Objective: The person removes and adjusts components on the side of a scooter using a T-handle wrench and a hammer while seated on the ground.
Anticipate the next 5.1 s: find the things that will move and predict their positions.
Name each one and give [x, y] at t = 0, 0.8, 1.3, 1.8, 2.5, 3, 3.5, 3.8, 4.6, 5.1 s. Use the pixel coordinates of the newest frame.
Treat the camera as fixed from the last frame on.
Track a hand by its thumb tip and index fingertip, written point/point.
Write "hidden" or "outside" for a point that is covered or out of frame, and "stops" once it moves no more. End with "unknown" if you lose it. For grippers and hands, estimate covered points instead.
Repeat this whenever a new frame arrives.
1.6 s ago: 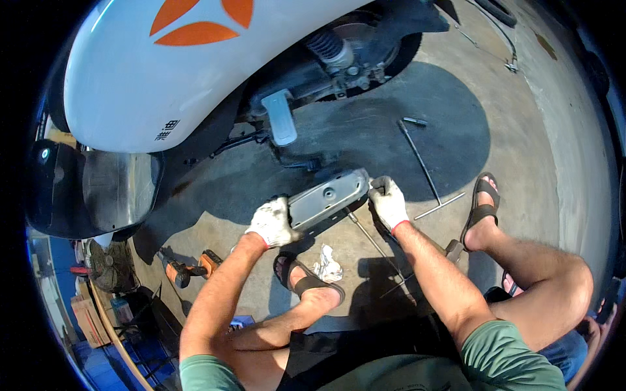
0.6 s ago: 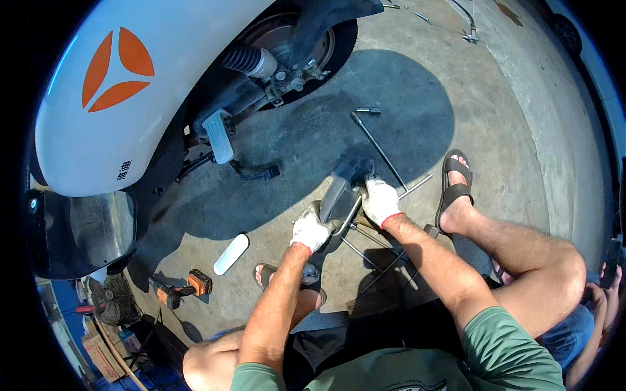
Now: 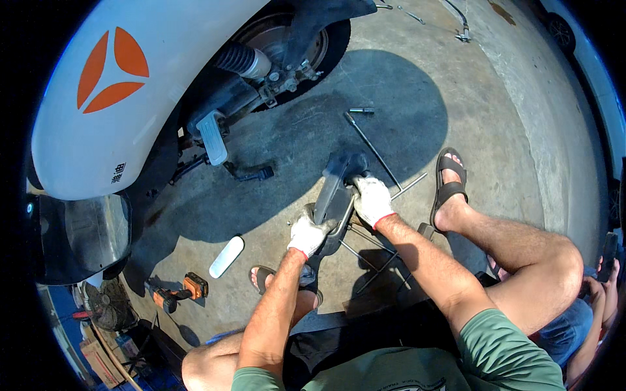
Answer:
dark plastic swingarm cover: [338, 190] [333, 185] [333, 182] [325, 178] [290, 149] [294, 149] [293, 146] [286, 128] [273, 108] [274, 117]
long T-handle socket wrench: [378, 157] [378, 157] [378, 157] [374, 151] [376, 184] [360, 195] [356, 194] [348, 183] [332, 169] [335, 169]
left hand: [334, 223]/[317, 208] [329, 221]/[312, 208] [326, 221]/[308, 204] [316, 212]/[298, 196] [274, 181]/[256, 167] [276, 184]/[257, 167] [273, 180]/[255, 162] [262, 165]/[247, 146] [252, 148]/[232, 134] [264, 160]/[249, 139]
right hand: [356, 191]/[353, 182] [348, 196]/[345, 184] [345, 190]/[347, 183] [398, 183]/[400, 183] [417, 219]/[412, 223] [402, 221]/[398, 223] [397, 221]/[392, 222] [387, 221]/[382, 220] [369, 212]/[363, 212] [367, 210]/[362, 212]

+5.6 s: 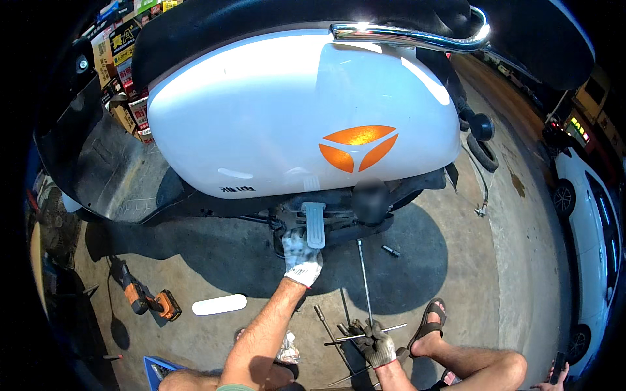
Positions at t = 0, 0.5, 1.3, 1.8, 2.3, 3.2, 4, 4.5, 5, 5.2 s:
long T-handle socket wrench: [366, 287] [373, 283] [373, 283] [377, 281] [377, 282] [371, 286] [365, 290] stops
left hand: [319, 256]/[320, 239] [307, 241]/[294, 218] [310, 248]/[296, 231] [315, 246]/[295, 229] [313, 232]/[291, 210] [324, 223]/[344, 219] [327, 226]/[352, 224] stops
right hand: [377, 323]/[369, 323] [382, 324]/[382, 322] [384, 323]/[381, 324] [388, 323]/[386, 328] [386, 322]/[385, 323] [385, 324]/[377, 326] [371, 337]/[369, 335] [375, 334]/[364, 336] stops

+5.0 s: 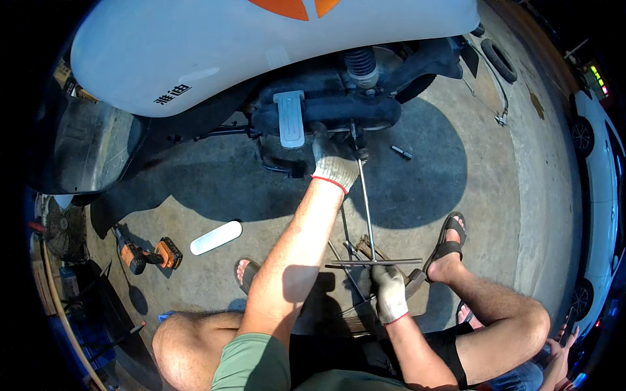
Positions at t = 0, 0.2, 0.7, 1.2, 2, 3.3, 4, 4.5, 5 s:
long T-handle socket wrench: [365, 197] [367, 199] [368, 198] [374, 197] [377, 193] [380, 193] [358, 217] [359, 222] [356, 213]
left hand: [312, 123]/[343, 118] [312, 124]/[342, 117] [315, 124]/[343, 119] [321, 121]/[344, 110] [323, 121]/[348, 109] [298, 177]/[299, 173] [303, 151]/[312, 157] [306, 153]/[314, 163] [322, 144]/[326, 147]
right hand: [382, 262]/[369, 264] [379, 259]/[365, 263] [382, 262]/[373, 261] [389, 254]/[373, 257] [392, 252]/[380, 252] [397, 250]/[387, 250] [395, 271]/[392, 266] [397, 272]/[389, 269] [379, 254]/[368, 254]

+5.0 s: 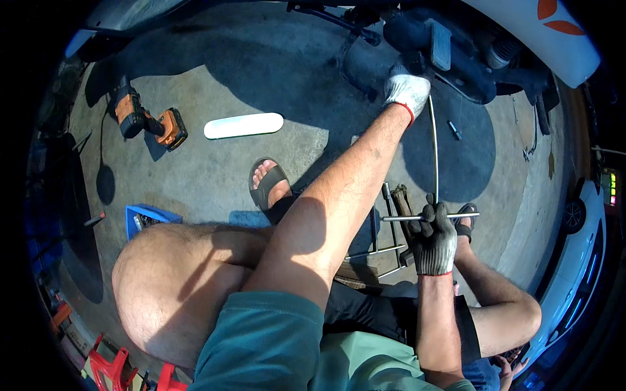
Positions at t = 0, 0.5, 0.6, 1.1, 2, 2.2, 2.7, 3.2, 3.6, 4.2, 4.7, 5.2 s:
long T-handle socket wrench: [436, 154] [435, 146] [436, 145] [424, 144] [423, 139] [424, 135] [421, 134] [433, 134] [434, 133] [423, 134] stops
left hand: [421, 81]/[417, 86] [425, 89]/[419, 94] [426, 89]/[419, 94] [423, 84]/[410, 73] [416, 85]/[409, 90] [398, 39]/[389, 42] [402, 17]/[398, 24] [404, 14]/[394, 21] [411, 16]/[390, 21] [410, 18]/[398, 23] [401, 15]/[396, 19] [404, 13]/[390, 19]
right hand: [443, 202]/[429, 198] [441, 193]/[428, 191] [442, 192]/[429, 190] [429, 192]/[418, 187] [425, 191]/[418, 189] [424, 191]/[414, 187] [419, 193]/[413, 187] [436, 200]/[433, 190] [434, 193]/[435, 178] [418, 186]/[406, 176] [416, 188]/[408, 181] [415, 187]/[415, 178]

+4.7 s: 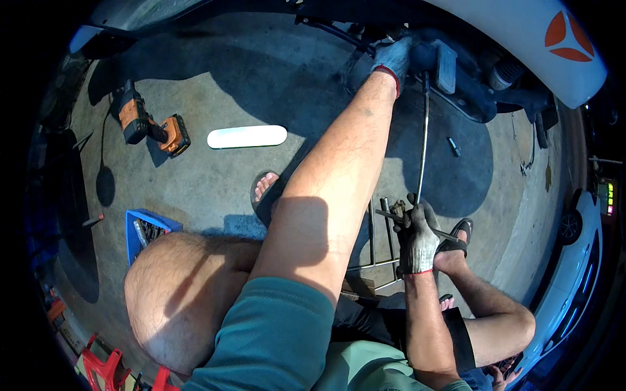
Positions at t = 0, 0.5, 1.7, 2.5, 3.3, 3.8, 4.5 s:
long T-handle socket wrench: [424, 152] [427, 155] [421, 156] [413, 153] [411, 152] [415, 152] [407, 154]
left hand: [415, 37]/[409, 40] [419, 36]/[404, 40] [414, 39]/[409, 44] [418, 46]/[405, 44] [409, 47]/[399, 51] [400, 41]/[401, 47] [403, 39]/[406, 48]
right hand: [419, 207]/[411, 200] [418, 206]/[418, 198] [412, 208]/[403, 200] [405, 206]/[394, 198] [401, 204]/[393, 198] [408, 207]/[397, 198] [402, 207]/[390, 199]

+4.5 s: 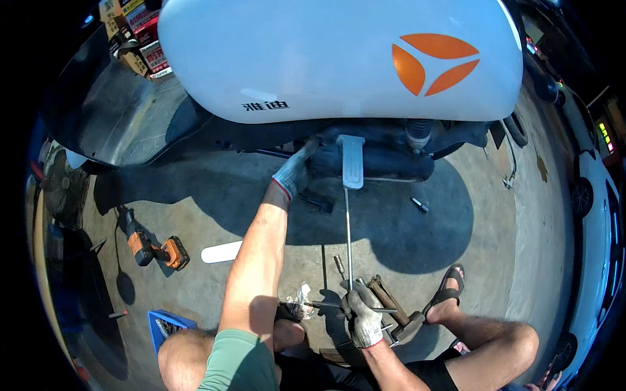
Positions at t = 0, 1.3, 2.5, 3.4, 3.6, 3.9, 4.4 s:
dark plastic swingarm cover: [372, 163] [376, 162] [376, 162] [360, 185] hidden hidden hidden
long T-handle socket wrench: [349, 244] [353, 246] [355, 242] [392, 255] [405, 269] [409, 275] [403, 278]
left hand: [318, 139]/[330, 140] [325, 140]/[326, 140] [317, 156]/[336, 157] [337, 163]/[352, 160] [333, 168]/[347, 165] [324, 170]/[339, 167] [318, 170]/[333, 168]
right hand: [353, 291]/[344, 286] [359, 287]/[345, 283] [366, 284]/[355, 284] [387, 299]/[383, 298] [399, 307]/[393, 306] [401, 313]/[398, 311] [397, 312]/[394, 307]

